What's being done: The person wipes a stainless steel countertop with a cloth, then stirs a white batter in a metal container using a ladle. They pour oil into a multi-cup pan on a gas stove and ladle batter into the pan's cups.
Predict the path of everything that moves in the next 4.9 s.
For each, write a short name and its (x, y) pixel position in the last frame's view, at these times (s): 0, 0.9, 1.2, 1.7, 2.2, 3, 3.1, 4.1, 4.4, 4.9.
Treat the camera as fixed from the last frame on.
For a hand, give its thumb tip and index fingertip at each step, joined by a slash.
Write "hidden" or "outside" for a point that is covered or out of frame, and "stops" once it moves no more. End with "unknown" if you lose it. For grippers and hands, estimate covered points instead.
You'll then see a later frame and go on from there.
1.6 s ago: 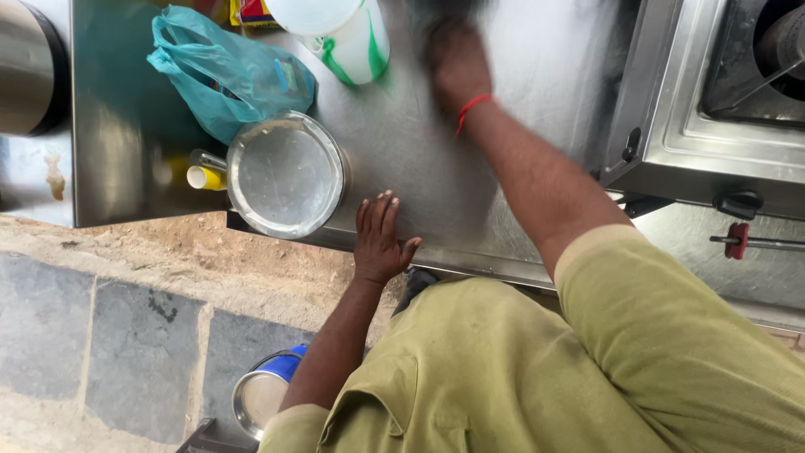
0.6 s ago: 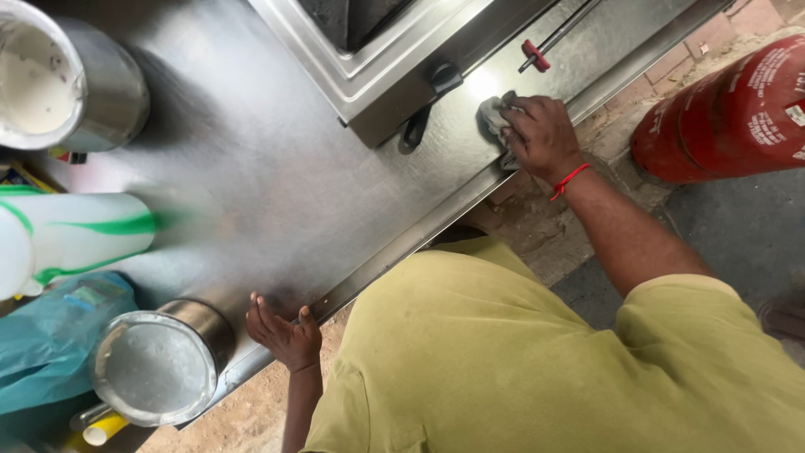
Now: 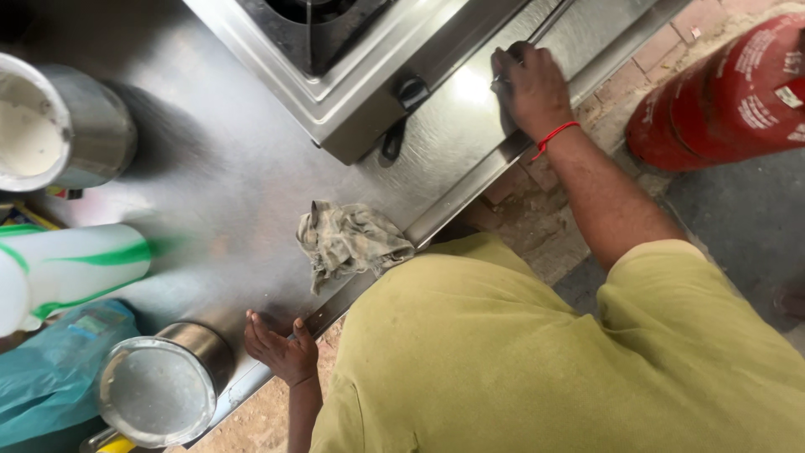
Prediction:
long steel gas lighter with red trigger: (543, 28) (540, 98) (543, 97) (538, 113) stops
black multi-cup pan: hidden hidden hidden hidden outside (76, 6) (132, 150) (203, 204) stops
round steel lid with black knob: hidden hidden hidden hidden outside outside (88, 121) (199, 200) stops
left hand: (298, 316)/(255, 313) (297, 314)/(255, 311) (302, 309)/(260, 306) (305, 303)/(262, 300) (306, 306)/(264, 304) (285, 307)/(243, 307) (283, 303)/(242, 304) (280, 303)/(237, 313) (280, 302)/(235, 314) (355, 289)/(330, 273)
right hand: (494, 87)/(498, 52) (440, 199)/(443, 189) (443, 202)/(444, 181) (318, 8)/outside outside outside (174, 130)/(115, 110) (284, 259)/(255, 256) (393, 251)/(375, 243) (537, 251)/(532, 232)

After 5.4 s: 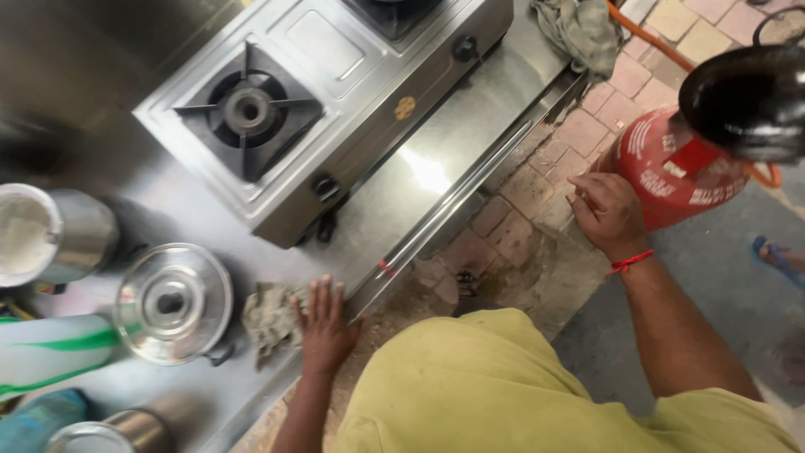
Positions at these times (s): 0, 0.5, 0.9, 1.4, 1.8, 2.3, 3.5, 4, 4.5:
left hand: (363, 315)/(336, 283) (365, 325)/(325, 300) (368, 315)/(332, 287) (368, 331)/(328, 303) (356, 333)/(317, 301) (372, 299)/(335, 274) (427, 245)/(404, 230) stops
right hand: (572, 196)/(572, 180) (562, 138)/(561, 124) (550, 145)/(547, 136) (575, 32)/(578, 9) outside (566, 102)/(575, 73) outside outside outside

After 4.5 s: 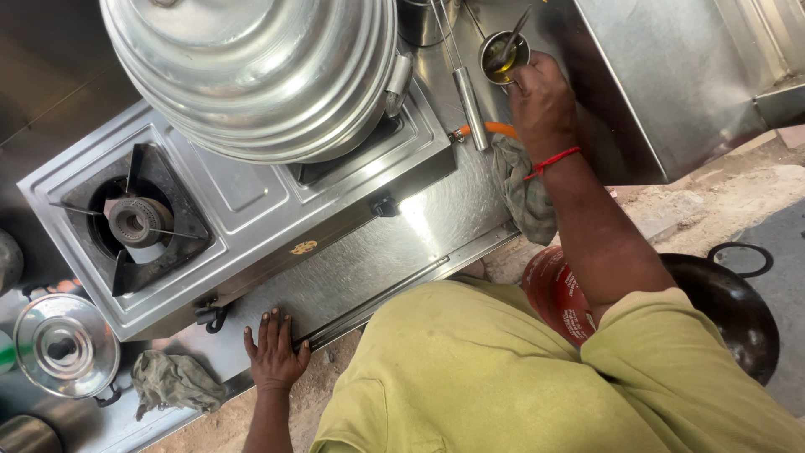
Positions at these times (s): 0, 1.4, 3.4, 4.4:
long steel gas lighter with red trigger: (371, 299) (371, 299) (320, 427) (235, 321)
small steel oil cup with spoon: (504, 58) (319, 287) (343, 229) (343, 229)
left hand: (303, 340)/(286, 317) (282, 354)/(262, 336) (248, 385)/(257, 391) (224, 270)/(217, 279)
right hand: (512, 83)/(512, 74) (338, 300)/(325, 285) unknown

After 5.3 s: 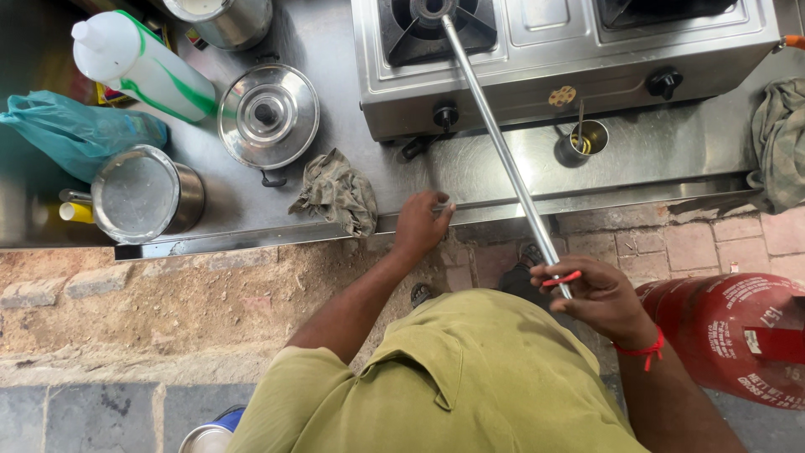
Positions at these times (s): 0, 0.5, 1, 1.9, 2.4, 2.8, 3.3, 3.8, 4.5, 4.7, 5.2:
grey checked cloth: (337, 193) (337, 193) (332, 190) (309, 188) (308, 195) stops
long steel gas lighter with red trigger: (506, 154) (616, 228) (575, 243) (497, 210) (482, 236) stops
black multi-cup pan: (269, 120) (269, 120) (269, 120) (269, 120) (235, 111) (213, 139) (277, 239) (286, 149) (233, 51) (216, 67) (218, 75)
round steel lid with black knob: (268, 116) (268, 116) (268, 116) (268, 116) (236, 105) (218, 130) (275, 236) (472, 230) (479, 192) (472, 182) (474, 189)
left hand: (452, 206)/(444, 200) (372, 217)/(359, 197) (350, 212)/(333, 191) (336, 203)/(311, 187) (246, 154)/(255, 156) (218, 183)/(223, 182) (235, 288)/(240, 283) (199, 201)/(213, 198) (159, 123)/(170, 118) (144, 142)/(155, 138) (148, 147)/(158, 144)
right hand: (559, 309)/(553, 277) (758, 326)/(749, 336) (702, 261)/(685, 273) (584, 223)/(603, 200) (569, 262)/(580, 243) (463, 260)/(457, 240) (291, 248)/(266, 225) (486, 254)/(487, 230) (463, 197)/(467, 181) (440, 166)/(458, 149) (432, 145)/(438, 133)

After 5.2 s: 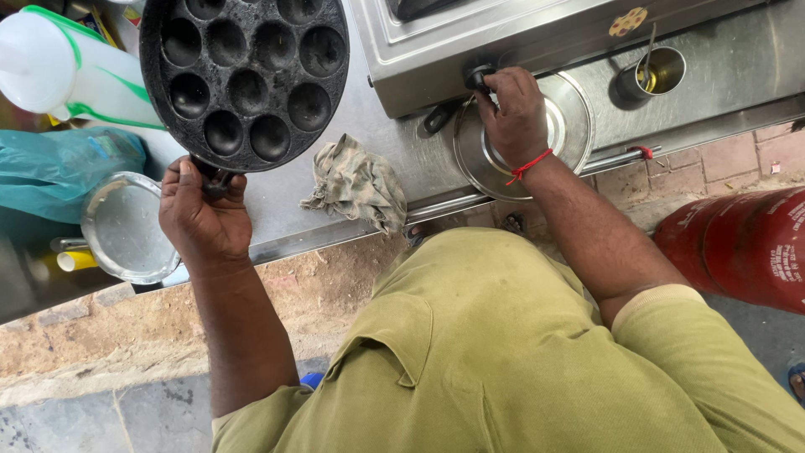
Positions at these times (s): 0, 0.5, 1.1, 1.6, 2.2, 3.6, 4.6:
black multi-cup pan: (244, 68) (243, 66) (248, 64) (253, 62) (258, 57) outside (376, 178)
left hand: (180, 163)/(189, 157) (179, 162)/(186, 158) (182, 160)/(192, 156) (185, 157)/(194, 152) (188, 152)/(197, 148) outside (234, 190)/(229, 186)
right hand: (478, 96)/(487, 81) (484, 94)/(489, 80) (483, 94)/(486, 83) (483, 94)/(485, 83) (483, 94)/(483, 84) (605, 221)/(613, 211) (494, 166)/(513, 110)

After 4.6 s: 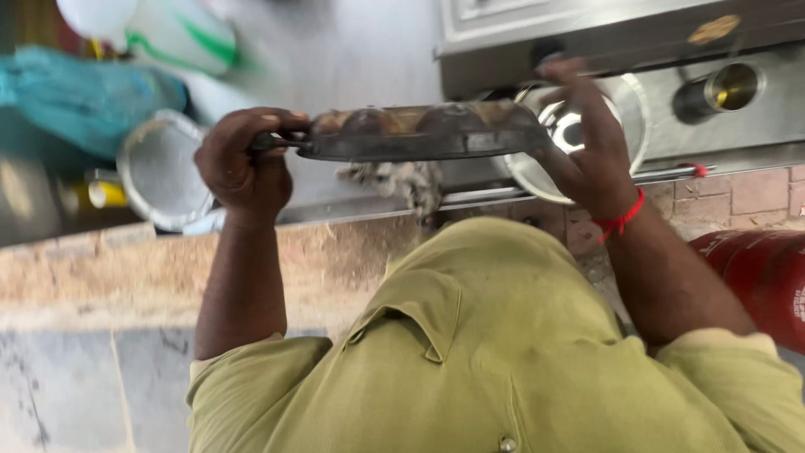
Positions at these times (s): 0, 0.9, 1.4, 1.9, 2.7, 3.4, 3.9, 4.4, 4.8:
grey checked cloth: (400, 182) (344, 131) (356, 228) (309, 218) (329, 235) outside (499, 44) (540, 94) (393, 61)
black multi-cup pan: (421, 133) (233, 157) (217, 132) (204, 125) (194, 103) (210, 100) (206, 101) (203, 99) (172, 103)
left hand: (278, 127)/(274, 121) (162, 215)/(160, 213) (134, 185)/(140, 190) (128, 180)/(133, 181) (120, 192)/(130, 183) (132, 182)/(141, 176) (127, 187)/(140, 181) (127, 181)/(136, 175) (105, 203)/(112, 189)
right hand: (531, 142)/(562, 85) (400, 137)/(375, 124) (373, 198)/(342, 184) (367, 189)/(334, 172) (355, 200)/(322, 191) (388, 112)/(344, 77) (415, 125)/(376, 95) (419, 115)/(368, 93) (420, 140)/(379, 104)

